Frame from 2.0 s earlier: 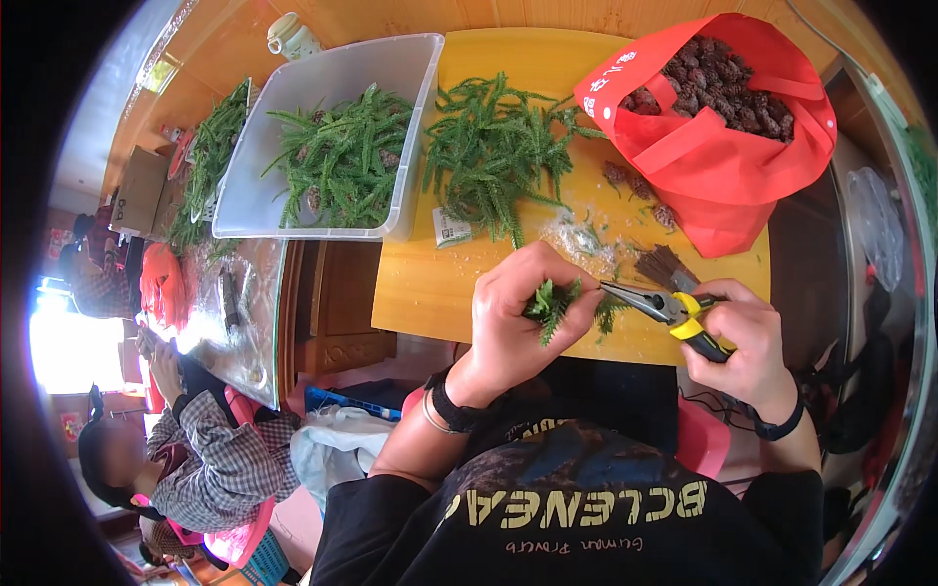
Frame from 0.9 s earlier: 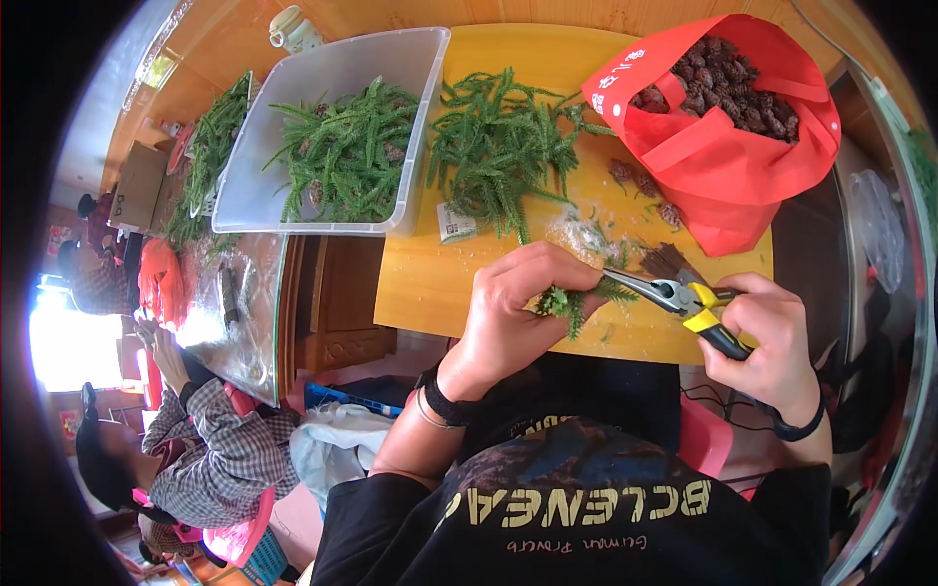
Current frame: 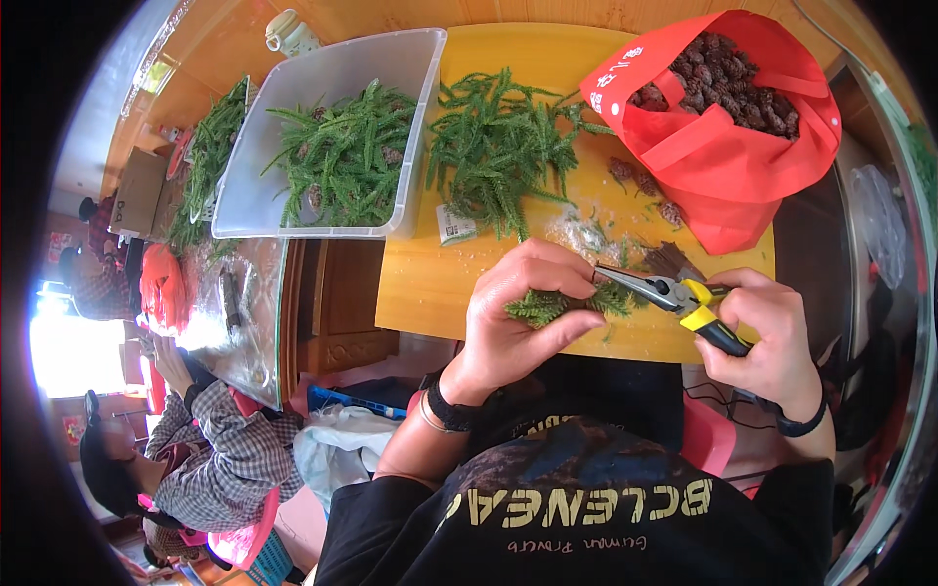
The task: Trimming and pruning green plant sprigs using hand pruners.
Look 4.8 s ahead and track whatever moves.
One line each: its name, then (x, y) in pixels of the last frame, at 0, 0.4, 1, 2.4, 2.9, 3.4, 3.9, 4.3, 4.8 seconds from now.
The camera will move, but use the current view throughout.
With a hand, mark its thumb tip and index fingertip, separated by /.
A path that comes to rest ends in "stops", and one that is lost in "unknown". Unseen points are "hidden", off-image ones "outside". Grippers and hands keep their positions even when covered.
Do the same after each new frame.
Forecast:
yellow and black needle-nose pliers: (687, 299) (680, 299) (681, 307) (680, 307) (683, 337) (690, 377) (676, 381) (688, 306) (665, 285)
green pine sprig with pine cone: (576, 300) (573, 306) (573, 312) (550, 304) (553, 303) (568, 332) (543, 329) (526, 284) (525, 295)
left hand: (590, 312)/(579, 291) (590, 319)/(585, 295) (585, 322)/(573, 311) (573, 301)/(552, 302) (570, 311)/(549, 307) (567, 359)/(563, 354) (545, 352)/(530, 346) (544, 288)/(513, 283) (552, 293)/(521, 287)
right hand: (707, 338)/(735, 331) (701, 337)/(728, 331) (705, 345)/(731, 332) (704, 348)/(734, 331) (714, 372)/(737, 341) (721, 395)/(716, 399) (728, 404)/(708, 436) (705, 356)/(720, 332) (689, 329)/(706, 305)

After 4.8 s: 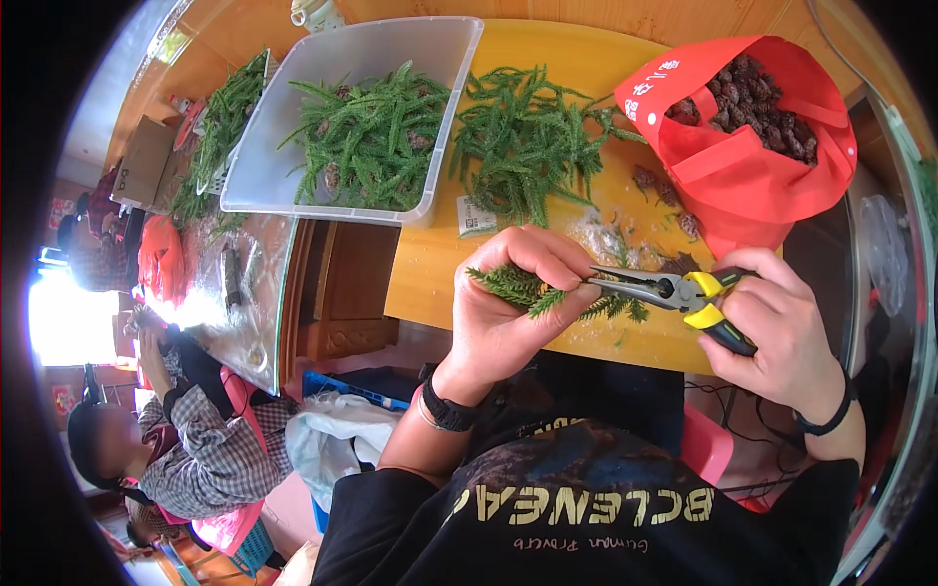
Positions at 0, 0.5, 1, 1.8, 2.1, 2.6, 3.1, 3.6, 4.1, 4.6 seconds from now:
green pine sprig with pine cone: (561, 294) (564, 298) (568, 300) (575, 301) (579, 298) (577, 300) (588, 314) (586, 312) (590, 305) (590, 298)
left hand: (587, 295)/(561, 286) (592, 299)/(564, 292) (593, 301)/(566, 293) (591, 296)/(564, 286) (590, 298)/(564, 282) (606, 307)/(587, 297) (609, 327)/(591, 308) (605, 321)/(587, 305) (595, 314)/(575, 278) (595, 314)/(574, 238)
right hand: (710, 339)/(729, 317) (712, 333)/(727, 312) (717, 329)/(729, 314) (713, 329)/(731, 312) (712, 346)/(734, 320) (716, 327)/(727, 309) (722, 329)/(738, 310) (730, 330)/(746, 315) (720, 337)/(739, 320) (725, 329)/(745, 319)

